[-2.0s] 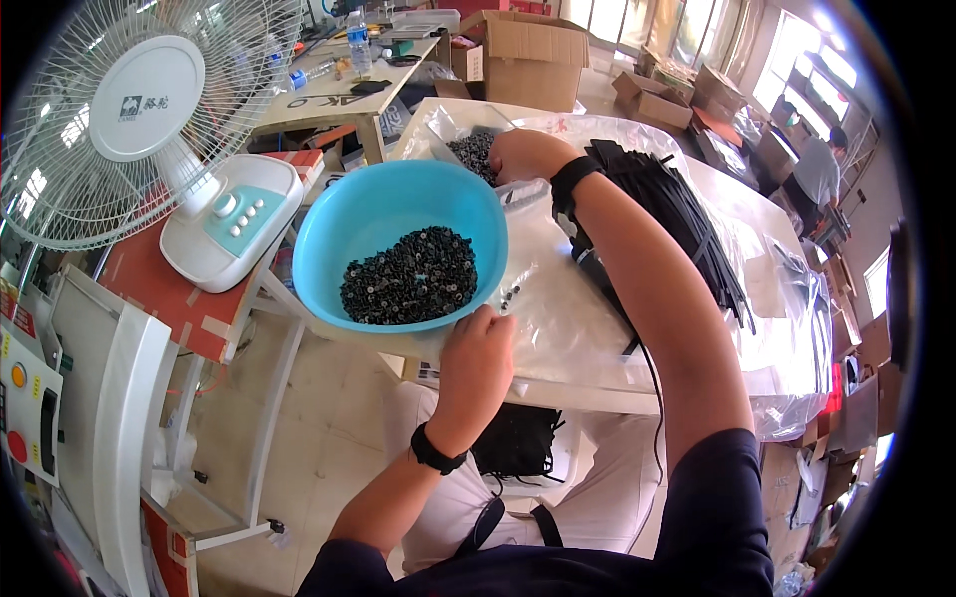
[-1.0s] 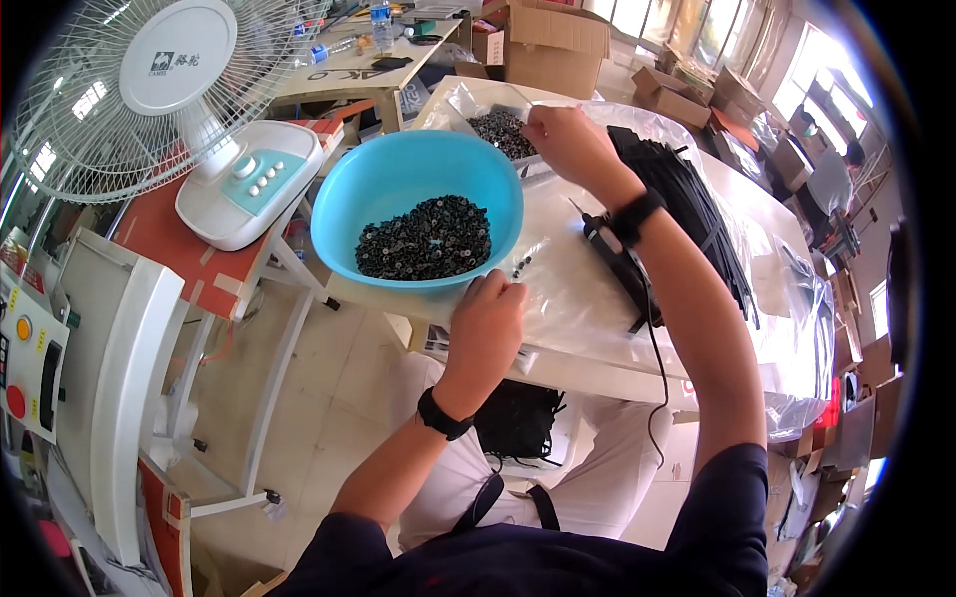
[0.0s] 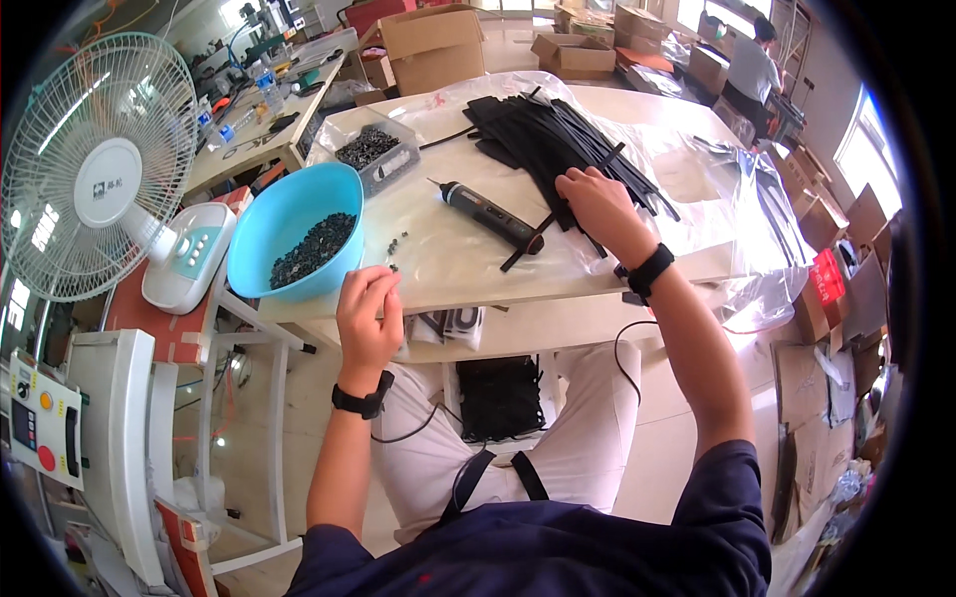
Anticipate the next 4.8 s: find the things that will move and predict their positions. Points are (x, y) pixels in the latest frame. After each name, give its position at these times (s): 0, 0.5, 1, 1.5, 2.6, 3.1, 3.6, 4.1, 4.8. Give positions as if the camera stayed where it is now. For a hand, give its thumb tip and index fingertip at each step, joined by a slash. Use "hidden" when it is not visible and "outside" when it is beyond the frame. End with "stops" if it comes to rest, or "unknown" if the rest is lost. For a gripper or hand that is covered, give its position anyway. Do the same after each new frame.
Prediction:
black strap: (556, 215) (546, 204) (545, 244) (492, 330) (537, 365) hidden hidden hidden (522, 358)
stack of black leather tags: hidden hidden hidden hidden (491, 105) (486, 105) (497, 91) (515, 61) (502, 63)
left hand: (391, 291)/(397, 278) (524, 289)/(521, 256) (548, 280)/(528, 217) (479, 347)/(493, 329) (524, 371)/(536, 365) (527, 371)/(534, 366) (524, 371)/(531, 369) (512, 363)/(519, 363) (509, 361)/(515, 362)
right hand: (578, 201)/(570, 194) (575, 195)/(568, 193) (581, 227)/(569, 220) (510, 152)/(513, 145) (521, 91)/(529, 84) (491, 115)/(504, 103) (505, 91)/(504, 87) (518, 55)/(524, 36) (532, 65)/(518, 54)

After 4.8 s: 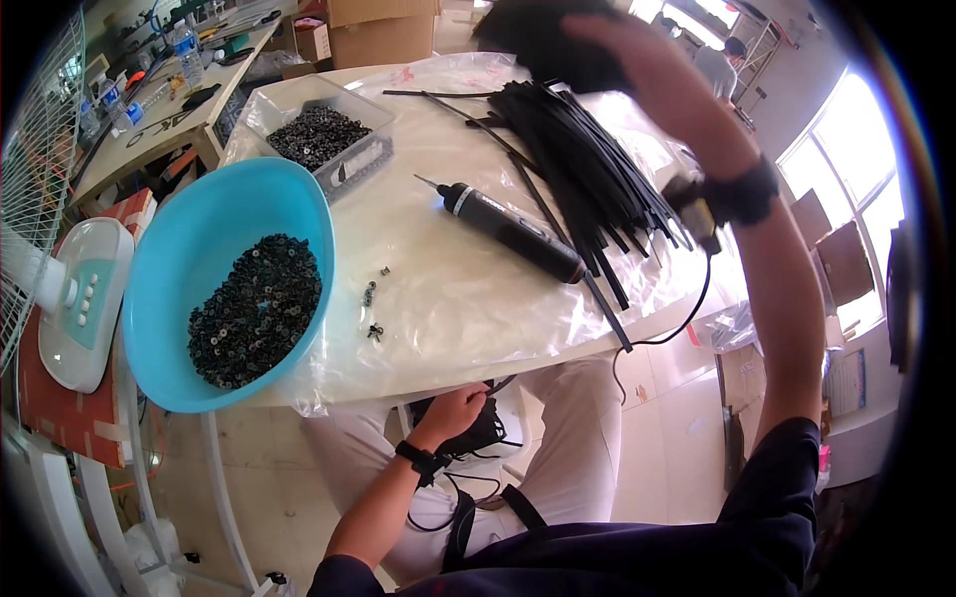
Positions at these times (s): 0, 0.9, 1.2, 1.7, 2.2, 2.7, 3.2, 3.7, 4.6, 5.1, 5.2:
black strap: (497, 387) (500, 393) (503, 395) (509, 399) (515, 403) (582, 538) (557, 547) (561, 532) (490, 484) (512, 460) (511, 461)
stack of black leather tags: (553, 42) (474, 274) stops
black slotted luggage tag: hidden hidden hidden (357, 70) (453, 69) (562, 238) (622, 337) (544, 461) (507, 484) (528, 469) (528, 469)
left hand: (484, 392)/(489, 390) (494, 393)/(495, 389) (500, 405)/(501, 408) (505, 405)/(506, 408) (504, 410)/(509, 409) (564, 547)/(568, 538) (543, 557)/(548, 549) (548, 538)/(547, 532) (497, 495)/(485, 496) (516, 478)/(509, 481) (517, 479)/(511, 483)
right hand: (592, 55)/(570, 36) (407, 89)/(405, 83) (367, 91)/(364, 96) (360, 67)/(364, 72) (458, 43)/(452, 39) (549, 196)/(533, 186) (646, 309)/(637, 286) (566, 436)/(562, 428) (579, 303)/(586, 292) (625, 317)/(609, 307) (643, 334)/(617, 319)

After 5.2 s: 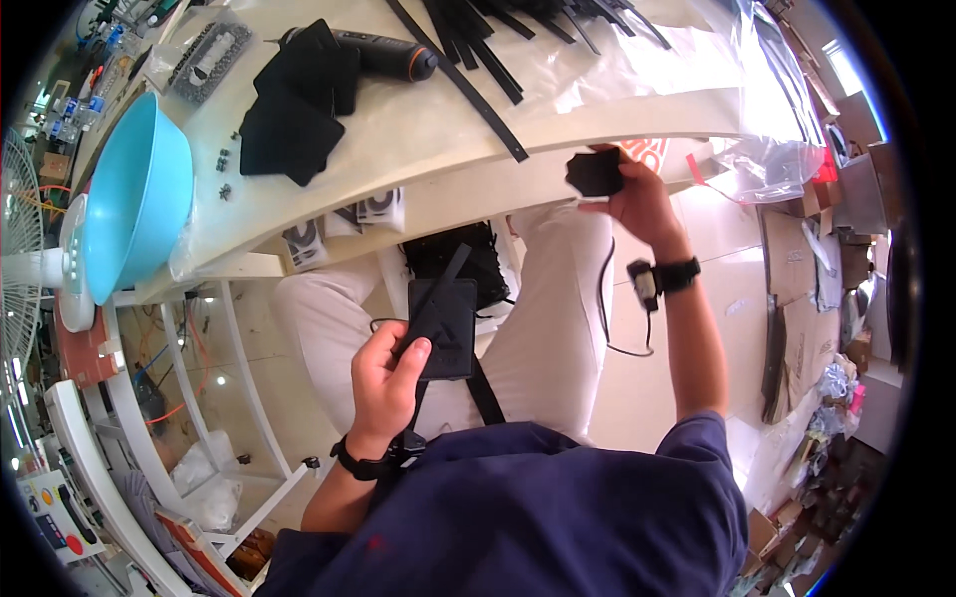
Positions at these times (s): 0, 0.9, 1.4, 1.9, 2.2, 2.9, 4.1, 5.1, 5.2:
black strap: (418, 316) (322, 384) (355, 380) (345, 374) (324, 371) (338, 320) (301, 308) (260, 310) (264, 317)
black slotted luggage tag: (442, 328) (299, 341) (340, 331) (334, 326) (325, 328) (315, 326) (347, 306) (287, 183) (319, 234)
black embossed tag cover flap: (595, 173) hidden hidden (405, 279) (379, 283) (387, 343) (351, 318) (298, 190) (327, 238)
left hand: (423, 340)/(422, 345) (286, 346)/(289, 349) (322, 337)/(326, 336) (318, 335)/(321, 336) (311, 337)/(315, 340) (343, 370)/(325, 349) (316, 337)/(328, 336) (269, 339)/(276, 312) (269, 342)/(279, 314)
right hand: (624, 163)/(588, 144) (452, 248)/(449, 253) (421, 275)/(416, 269) (416, 271)/(415, 270) (404, 265)/(387, 234) (414, 367)/(426, 362) (548, 183)/(530, 171) (307, 169)/(313, 155) (331, 210)/(330, 200)

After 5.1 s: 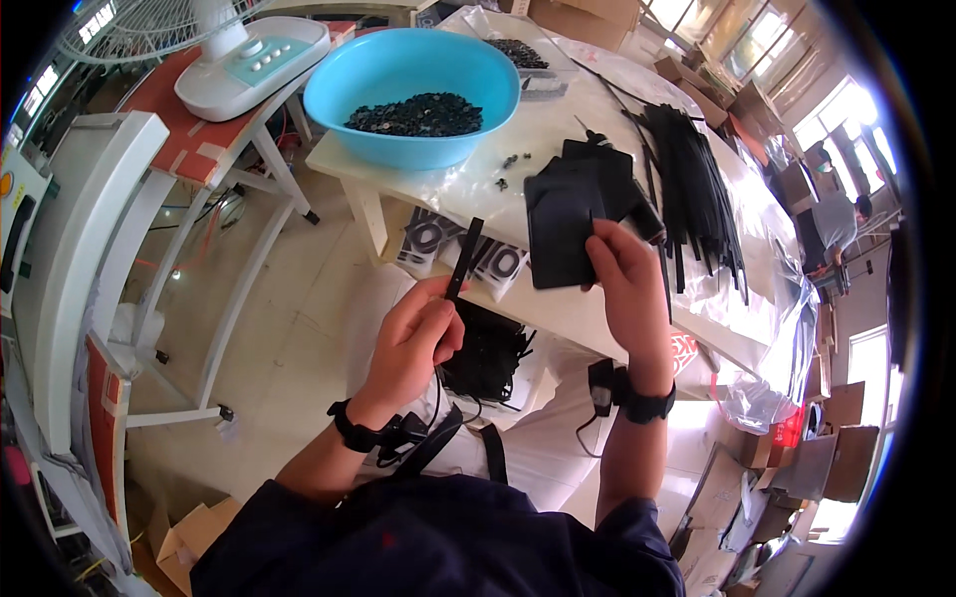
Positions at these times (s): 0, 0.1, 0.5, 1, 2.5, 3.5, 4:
black strap: (456, 281) (454, 287) (467, 329) (409, 319) (451, 332) (443, 335) (478, 338)
black slotted luggage tag: (559, 228) (548, 274) (569, 373) (484, 454) (511, 394) (500, 396) (497, 419)
black embossed tag cover flap: (562, 239) (550, 281) (569, 373) (490, 453) (515, 397) (502, 399) (497, 419)
left hand: (445, 306)/(464, 293) (444, 308)/(465, 295) (464, 317)/(486, 310) (431, 336)/(464, 326) (476, 344)/(488, 348) (482, 390)/(496, 355) (478, 403)/(503, 359)
right hand: (591, 239)/(584, 230) (579, 271)/(569, 262) (573, 349)/(551, 356) (501, 419)/(488, 423) (524, 388)/(520, 392) (513, 390)/(523, 378) (503, 404)/(512, 393)

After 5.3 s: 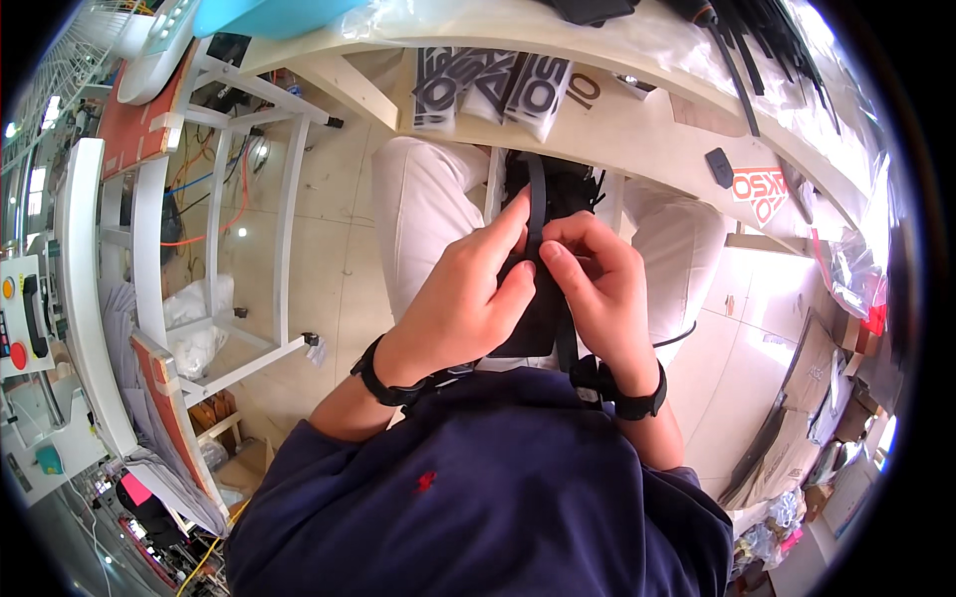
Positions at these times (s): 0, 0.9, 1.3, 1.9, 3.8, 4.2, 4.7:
black strap: (536, 187) (432, 145) (414, 168) (427, 169) (543, 206) (531, 194) (501, 186)
black slotted luggage tag: (532, 316) (463, 246) (436, 247) (451, 241) (512, 317) (514, 305) (508, 274)
black embossed tag cover flap: (532, 312) (463, 246) (436, 247) (451, 241) (514, 310) (514, 303) (508, 274)
left hand: (520, 267)/(527, 189) (454, 212)/(453, 202) (425, 211)/(425, 212) (441, 212)/(439, 203) (523, 258)/(519, 258) (519, 251)/(514, 249) (499, 238)/(497, 233)
right hand: (545, 250)/(546, 245) (487, 3)/outside outside (490, 34)/(493, 34) (541, 250)/(530, 253) (539, 246)/(533, 246) (524, 241)/(532, 232)

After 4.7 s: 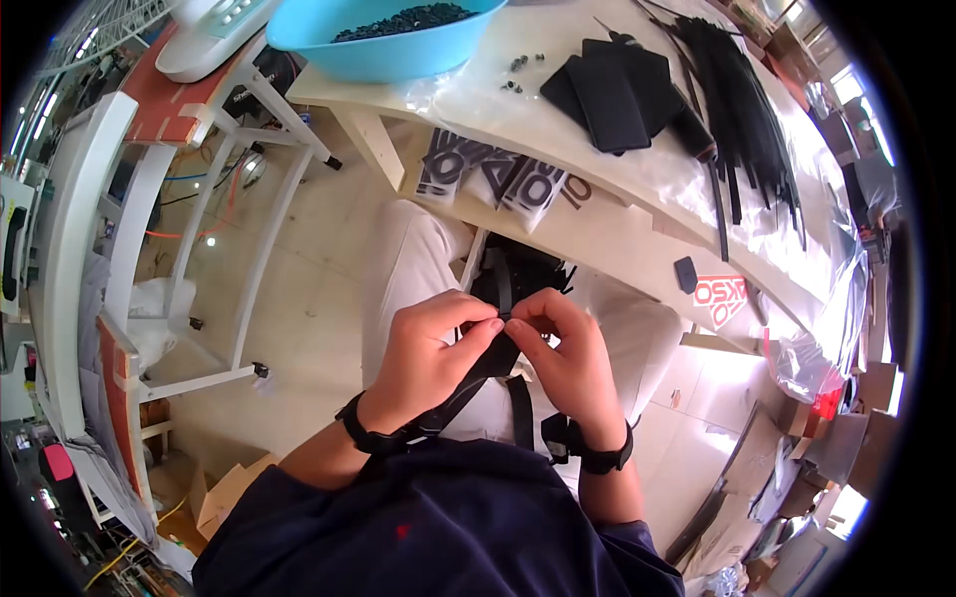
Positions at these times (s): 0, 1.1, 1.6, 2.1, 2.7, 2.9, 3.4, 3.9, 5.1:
black strap: (502, 276) (423, 241) (462, 257) (479, 276) (480, 290) (480, 286) (486, 280) (502, 272) (519, 264)
black slotted luggage tag: (493, 354) (454, 306) (512, 290) (530, 299) (536, 305) (537, 304) (534, 307) (529, 317) (503, 335)
black embossed tag cover flap: (493, 354) (454, 306) (512, 290) (530, 299) (536, 305) (537, 304) (534, 307) (529, 317) (503, 335)
left hand: (492, 321)/(490, 316) (431, 271)/(437, 274) (484, 312)/(480, 309) (505, 326)/(504, 320) (509, 331)/(511, 324) (510, 332)/(512, 326) (504, 322)/(504, 314) (515, 330)/(520, 311) (506, 313)/(513, 300)
right hand: (512, 327)/(520, 321) (571, 106)/(556, 91) (507, 320)/(516, 301) (525, 331)/(534, 319) (527, 335)/(539, 323) (528, 334)/(536, 327) (526, 330)/(534, 327) (529, 324)/(543, 320) (533, 317)/(541, 305)

